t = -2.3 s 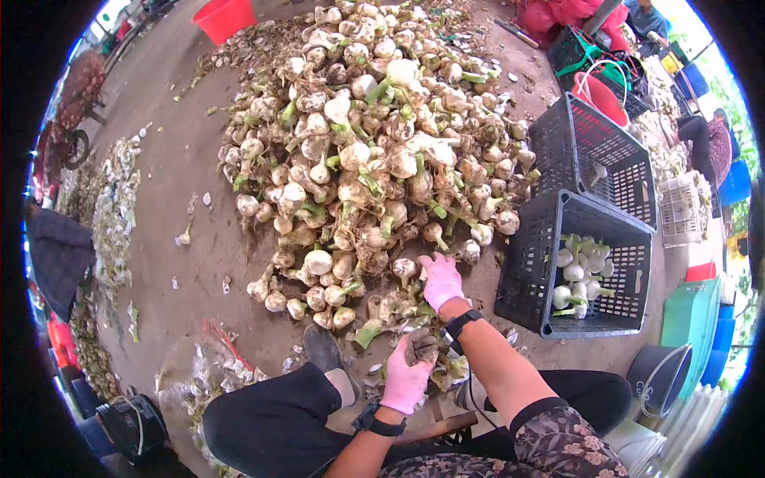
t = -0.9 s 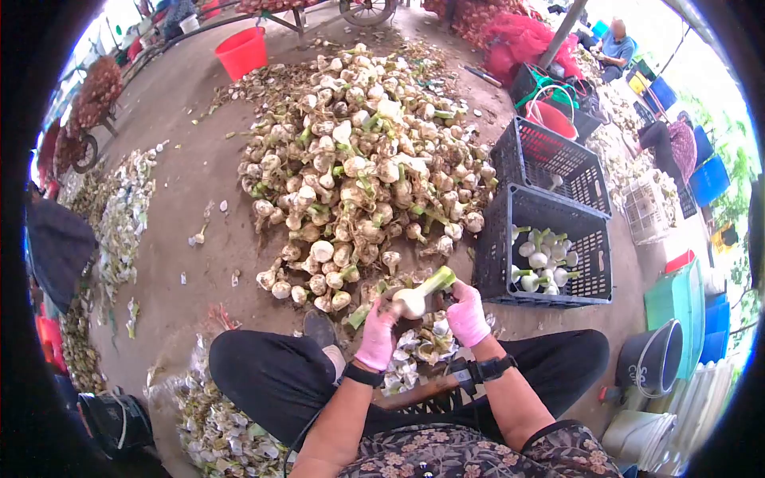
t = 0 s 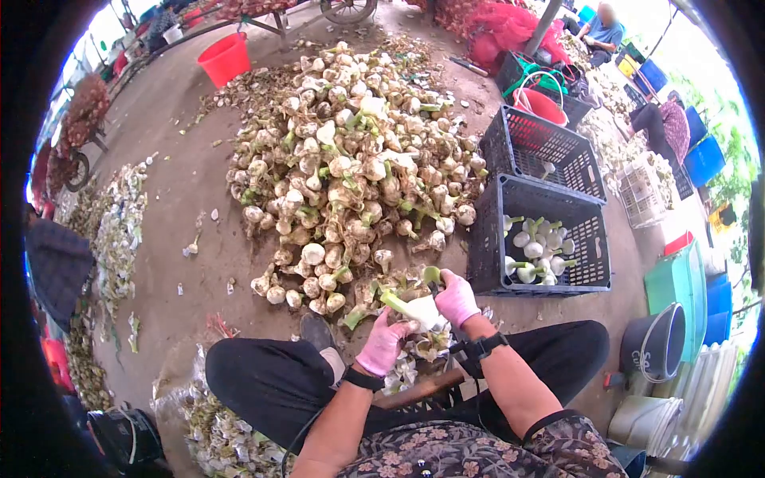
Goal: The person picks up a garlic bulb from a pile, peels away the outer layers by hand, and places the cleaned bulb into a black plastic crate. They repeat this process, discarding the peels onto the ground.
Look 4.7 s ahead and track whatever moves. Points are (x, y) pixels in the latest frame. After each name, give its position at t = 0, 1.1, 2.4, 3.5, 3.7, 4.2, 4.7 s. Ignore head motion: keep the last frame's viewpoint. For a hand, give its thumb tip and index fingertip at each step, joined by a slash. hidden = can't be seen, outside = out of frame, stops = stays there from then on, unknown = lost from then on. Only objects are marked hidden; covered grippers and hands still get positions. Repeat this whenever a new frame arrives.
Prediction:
garlic bulb with green stem: (422, 312) (397, 299) (528, 238) hidden hidden hidden hidden
garlic bulb with long pale stem: (436, 240) (436, 240) (436, 240) (402, 297) (400, 304) (405, 302) (409, 307)
left hand: (412, 325)/(403, 302) (381, 297)/(379, 285) (401, 301)/(396, 292) (410, 312)/(389, 285) (407, 320)/(385, 291) (413, 323)/(392, 293) (416, 328)/(398, 293)
right hand: (439, 288)/(438, 277) (421, 314)/(424, 294) (475, 247)/(473, 239) (402, 285)/(401, 269) (396, 292)/(397, 279) (416, 299)/(413, 280) (417, 295)/(413, 290)

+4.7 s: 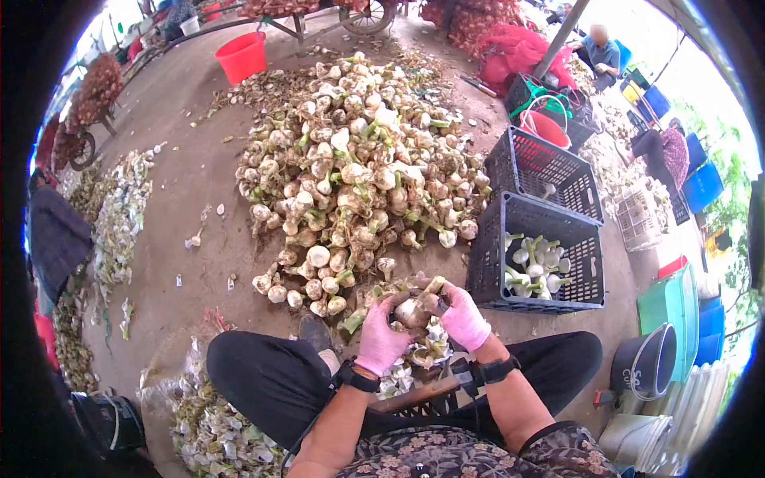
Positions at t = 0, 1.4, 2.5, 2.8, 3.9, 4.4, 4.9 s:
garlic bulb with long pale stem: (412, 312) (411, 309) (428, 324) (422, 312) (411, 312) (424, 335) (417, 324)
left hand: (421, 330)/(406, 296) (400, 306)/(409, 294) (429, 338)/(423, 307) (424, 326)/(414, 300) (405, 313)/(415, 306) (411, 322)/(430, 312) (417, 319)/(418, 304)
right hand: (424, 298)/(420, 294) (433, 304)/(428, 292) (443, 297)/(440, 286) (453, 312)/(439, 288) (444, 317)/(431, 304) (447, 309)/(445, 302) (460, 319)/(435, 302)

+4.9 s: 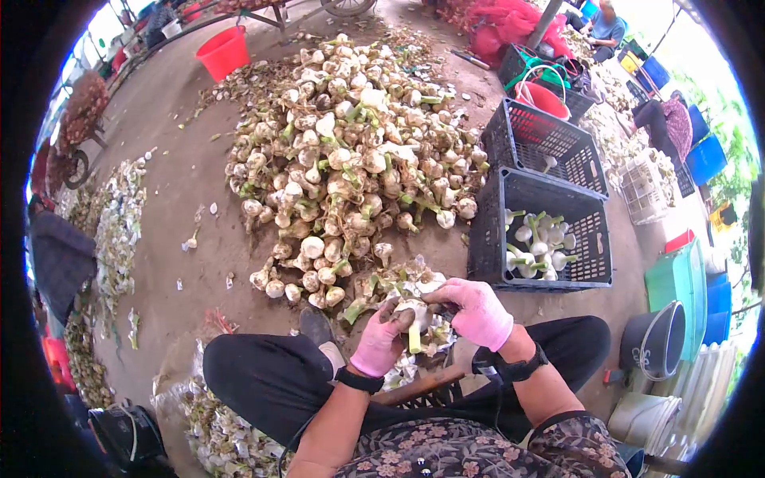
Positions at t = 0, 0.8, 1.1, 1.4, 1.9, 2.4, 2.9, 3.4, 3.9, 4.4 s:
garlic bulb with long pale stem: (412, 315) (422, 322) (422, 326) (409, 313) (526, 227) hidden hidden hidden hidden hidden
small garlic bulb with short stem: (382, 251) (382, 251) (382, 251) (382, 251) (382, 251) (381, 255) (391, 286) (391, 302) (400, 300) (409, 298)
left hand: (409, 314)/(412, 296) (431, 335)/(425, 309) (442, 340)/(422, 306) (427, 317)/(402, 289) (418, 314)/(409, 295) (400, 301)/(388, 286) (394, 306)/(380, 274) (396, 319)/(384, 286) (414, 313)/(399, 283) (396, 298)/(407, 284)
right hand: (457, 310)/(428, 294) (448, 303)/(437, 289) (437, 307)/(432, 300) (441, 331)/(413, 296) (468, 253)/(462, 244) (391, 261)/(385, 246) (407, 276)/(393, 278) (398, 287)/(395, 272) (416, 297)/(413, 275) (432, 299)/(431, 285)

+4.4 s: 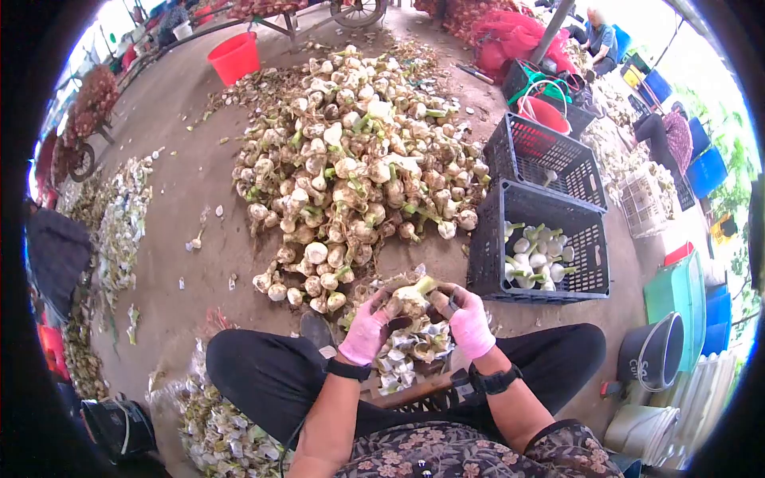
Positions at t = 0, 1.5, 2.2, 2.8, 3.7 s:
small garlic bulb with short stem: (410, 301) (406, 305) (408, 307) (419, 330) (415, 333)
left hand: (397, 301)/(408, 289) (403, 313)/(407, 291) (402, 307)/(409, 292) (417, 332)/(427, 320) (428, 347)/(420, 324)
right hand: (431, 303)/(431, 290) (436, 304)/(425, 289) (440, 312)/(419, 291) (436, 312)/(427, 298) (447, 332)/(427, 324)

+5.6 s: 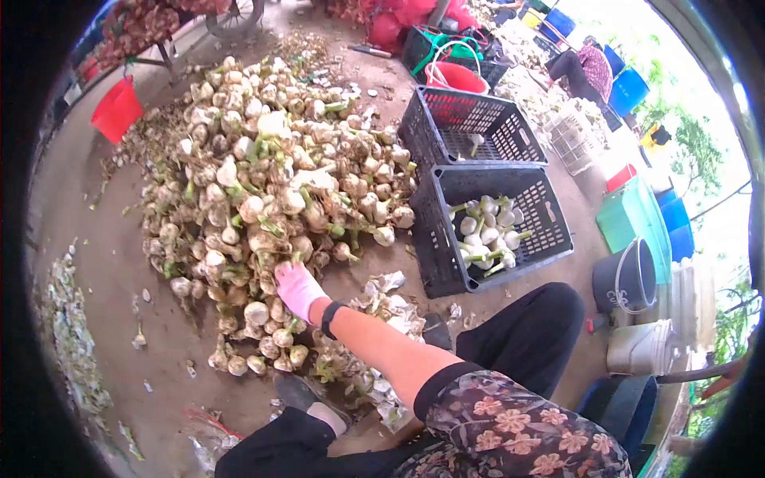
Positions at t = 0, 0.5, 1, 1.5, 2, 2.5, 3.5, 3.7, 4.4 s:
large garlic bulb with green stem: hidden hidden (335, 333) (366, 364) (362, 368) (356, 364) (377, 373) (383, 369) (366, 375)

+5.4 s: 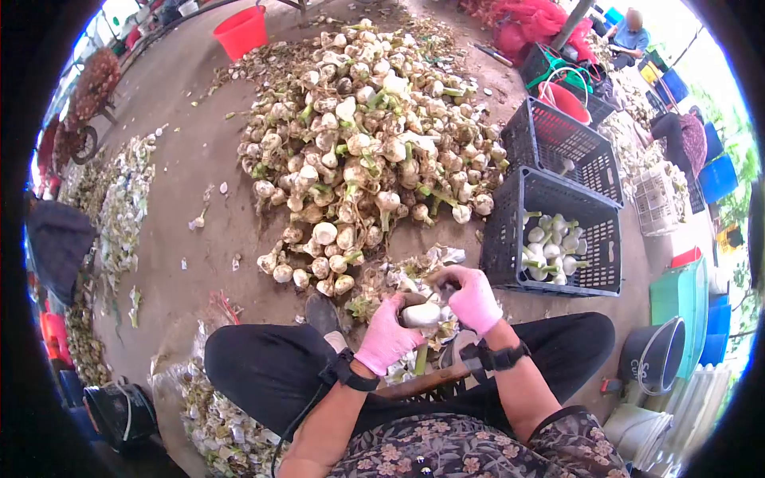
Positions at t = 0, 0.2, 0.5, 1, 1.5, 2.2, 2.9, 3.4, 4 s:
large garlic bulb with green stem: (421, 314) (414, 303) (473, 271) hidden hidden hidden hidden hidden hidden
round garlic bulb with leafy stem: (387, 201) (387, 201) (387, 201) (387, 201) (402, 252) (393, 293) (385, 283) (396, 252) (397, 285)
left hand: (433, 334)/(425, 300) (417, 322)/(411, 291) (419, 318)/(413, 284) (421, 314)/(417, 297) (397, 297)/(386, 271) (409, 308)/(383, 269) (375, 286)/(381, 270) (391, 295)/(385, 270) (379, 289)/(393, 268)
right hand: (443, 293)/(433, 282) (434, 292)/(421, 280) (493, 263)/(471, 258) (416, 215)/(413, 206) (405, 243)/(401, 243) (398, 274)/(400, 255) (420, 293)/(418, 277) (427, 271)/(425, 260) (433, 271)/(428, 258)

